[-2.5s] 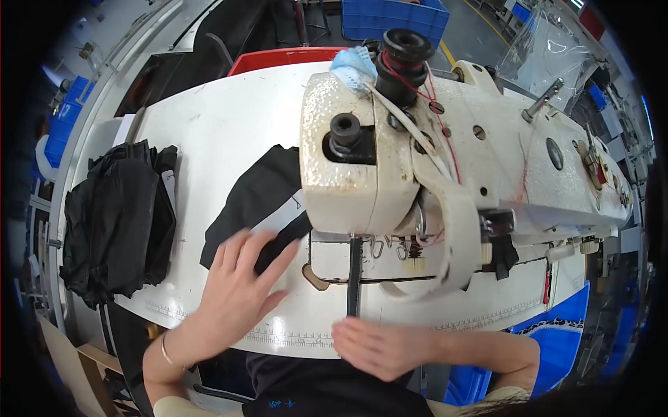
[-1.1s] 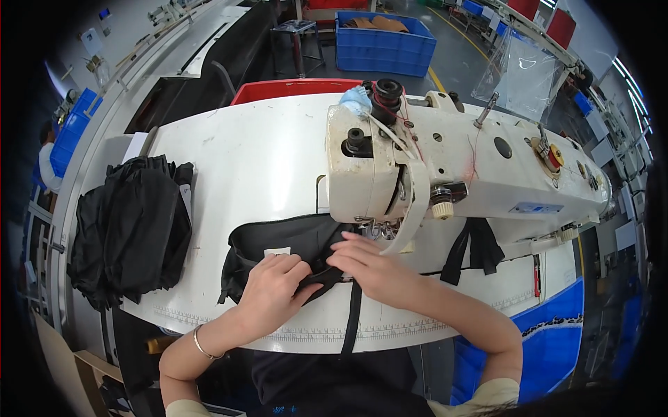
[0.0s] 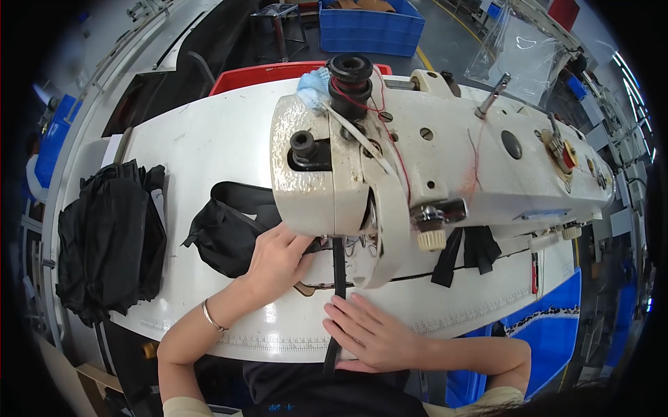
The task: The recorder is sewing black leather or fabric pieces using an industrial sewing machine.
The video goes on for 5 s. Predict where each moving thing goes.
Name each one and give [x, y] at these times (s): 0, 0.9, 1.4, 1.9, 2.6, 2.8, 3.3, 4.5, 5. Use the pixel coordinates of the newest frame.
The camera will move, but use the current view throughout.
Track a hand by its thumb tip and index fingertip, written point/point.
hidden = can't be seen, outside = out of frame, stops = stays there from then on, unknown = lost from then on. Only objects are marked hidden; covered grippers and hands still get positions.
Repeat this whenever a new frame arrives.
black fabric pouch with white label: [238, 227] [204, 250] [199, 250] [198, 250] [215, 256] [215, 252] [214, 227] [232, 221] [238, 221]
black fabric binding strip: [339, 297] [330, 324] [322, 352] [326, 340] [333, 319] [335, 317] [332, 311] [333, 299] [335, 296]
left hand: [310, 253]/[313, 233] [305, 284]/[317, 264] [306, 288]/[318, 267] [308, 287]/[320, 265] [313, 286]/[327, 266] [305, 282]/[318, 264] [307, 264]/[323, 248] [313, 261]/[324, 246] [312, 270]/[326, 251]
right hand: [345, 361]/[328, 318] [336, 317]/[328, 277] [263, 333]/[255, 324] [321, 314]/[307, 300] [352, 301]/[347, 295] [345, 299]/[337, 290] [345, 296]/[330, 274] [366, 278]/[346, 260] [366, 282]/[348, 265]

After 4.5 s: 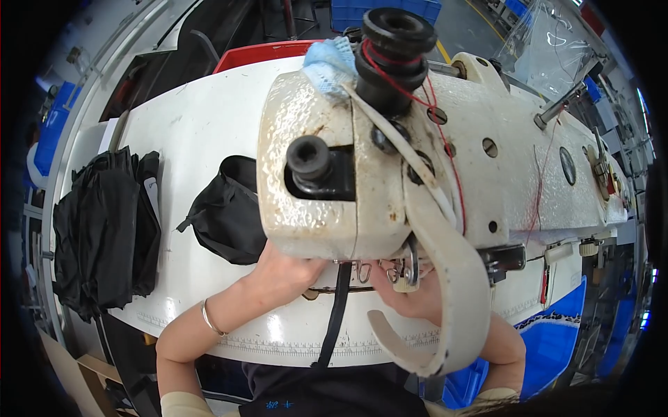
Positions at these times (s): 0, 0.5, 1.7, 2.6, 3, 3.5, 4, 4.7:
black fabric pouch with white label: [232, 214] [238, 215] [226, 279] [294, 285] [296, 287] [291, 282] [293, 284] [258, 283]
black fabric binding strip: [339, 302] [341, 299] [334, 327] [351, 290] [347, 295] [349, 294] [353, 297] hidden
left hand: [319, 260]/[332, 244] [318, 270]/[334, 251] [323, 301]/[338, 282] [311, 372]/[315, 363] [309, 359]/[327, 352] [320, 357]/[330, 345] [330, 351]/[341, 337] [329, 300]/[346, 281]
right hand: [376, 281]/[355, 262] [375, 285]/[357, 267] [353, 317]/[338, 303] [366, 353]/[353, 340] [364, 352]/[354, 343] [365, 354]/[358, 345] [368, 356]/[364, 345] [373, 300]/[366, 294]

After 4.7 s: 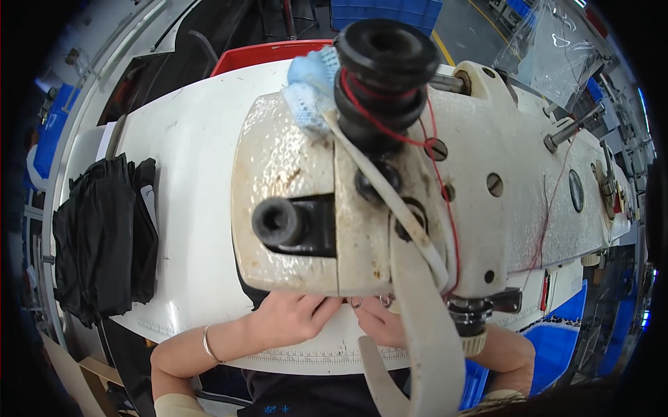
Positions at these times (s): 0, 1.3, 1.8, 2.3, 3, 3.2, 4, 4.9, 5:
black fabric pouch with white label: [250, 293] hidden hidden hidden [244, 273] [244, 268] [263, 178] [512, 352] [485, 338]
left hand: [322, 308]/[337, 290] [300, 297]/[319, 280] [304, 293]/[323, 281] [306, 293]/[326, 284] [305, 297]/[328, 279] [305, 290]/[328, 275] [310, 251]/[324, 237] [347, 362]/[361, 345] [348, 357]/[364, 342]
right hand: [365, 307]/[359, 301] [363, 292]/[360, 274] [365, 288]/[363, 272] [360, 298]/[359, 280] [366, 292]/[354, 283] [361, 291]/[345, 276] [363, 272]/[354, 255] [495, 379]/[511, 360] [456, 352]/[474, 332]

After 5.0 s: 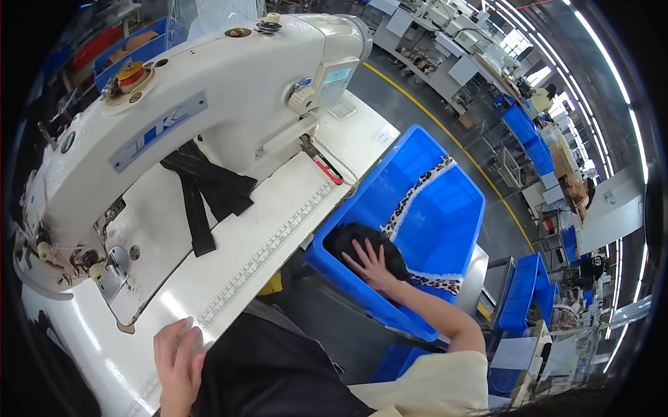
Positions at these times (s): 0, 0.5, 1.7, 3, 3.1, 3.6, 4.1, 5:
black fabric pouch with white label: hidden hidden hidden [108, 361] [115, 374] [128, 335] [116, 336] [97, 325]
black fabric binding strip: [194, 206] [194, 206] [194, 206] [194, 206] [194, 206] hidden hidden [213, 189]
left hand: [199, 355]/[193, 334] [195, 369]/[183, 360] unknown
right hand: [353, 281]/[349, 253] [361, 256]/[362, 256] unknown

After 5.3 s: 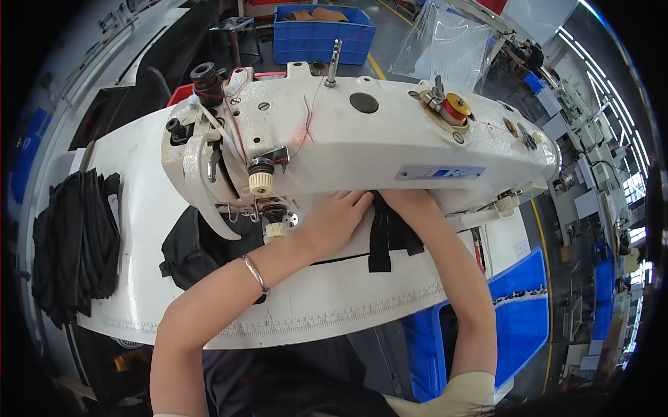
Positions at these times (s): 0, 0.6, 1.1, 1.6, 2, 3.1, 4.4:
black fabric pouch with white label: [207, 250] [207, 250] [207, 250] [207, 250] [207, 250] [197, 225] [154, 231]
black fabric binding strip: [395, 214] [441, 224] [337, 362] [255, 350] [264, 349] [266, 310] [277, 319]
left hand: [350, 216]/[368, 192] [374, 184]/[373, 174] [311, 384]/[309, 376] [252, 365]/[244, 347] [168, 345]/[170, 333] [224, 278]/[224, 259] [238, 285]/[256, 269]
right hand: [372, 173]/[371, 159] [443, 237]/[439, 203] [376, 370]/[361, 344] [267, 359]/[255, 344] [380, 327]/[371, 325] [283, 316]/[258, 290] [280, 292]/[275, 275]

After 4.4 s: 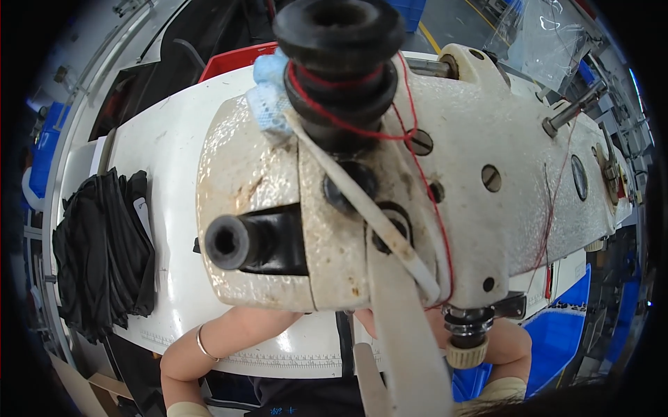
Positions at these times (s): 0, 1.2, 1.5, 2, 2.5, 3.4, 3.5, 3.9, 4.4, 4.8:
black fabric pouch with white label: [196, 246] [206, 258] [213, 265] [217, 240] [222, 241] [225, 292] [226, 301] [241, 306] [221, 256] [279, 295]
black fabric binding strip: [345, 339] [346, 337] [343, 334] [346, 327] [341, 322] [344, 337] [340, 337] [346, 342] [343, 321] [349, 316]
left hand: [300, 299]/[323, 283] [308, 302]/[326, 284] [315, 303]/[330, 283] [310, 283]/[326, 266] [296, 298]/[309, 280] [304, 304]/[323, 288] [309, 314]/[325, 298] [321, 318]/[336, 305] [305, 283]/[314, 266] [306, 365]/[306, 359]
right hand: [349, 309]/[346, 292] [363, 306]/[351, 286] [354, 311]/[338, 294] [350, 288]/[345, 293] [377, 277]/[358, 263] [360, 321]/[350, 309] [360, 322]/[356, 313] [362, 322]/[356, 315] [356, 294]/[334, 282] [354, 370]/[339, 353]

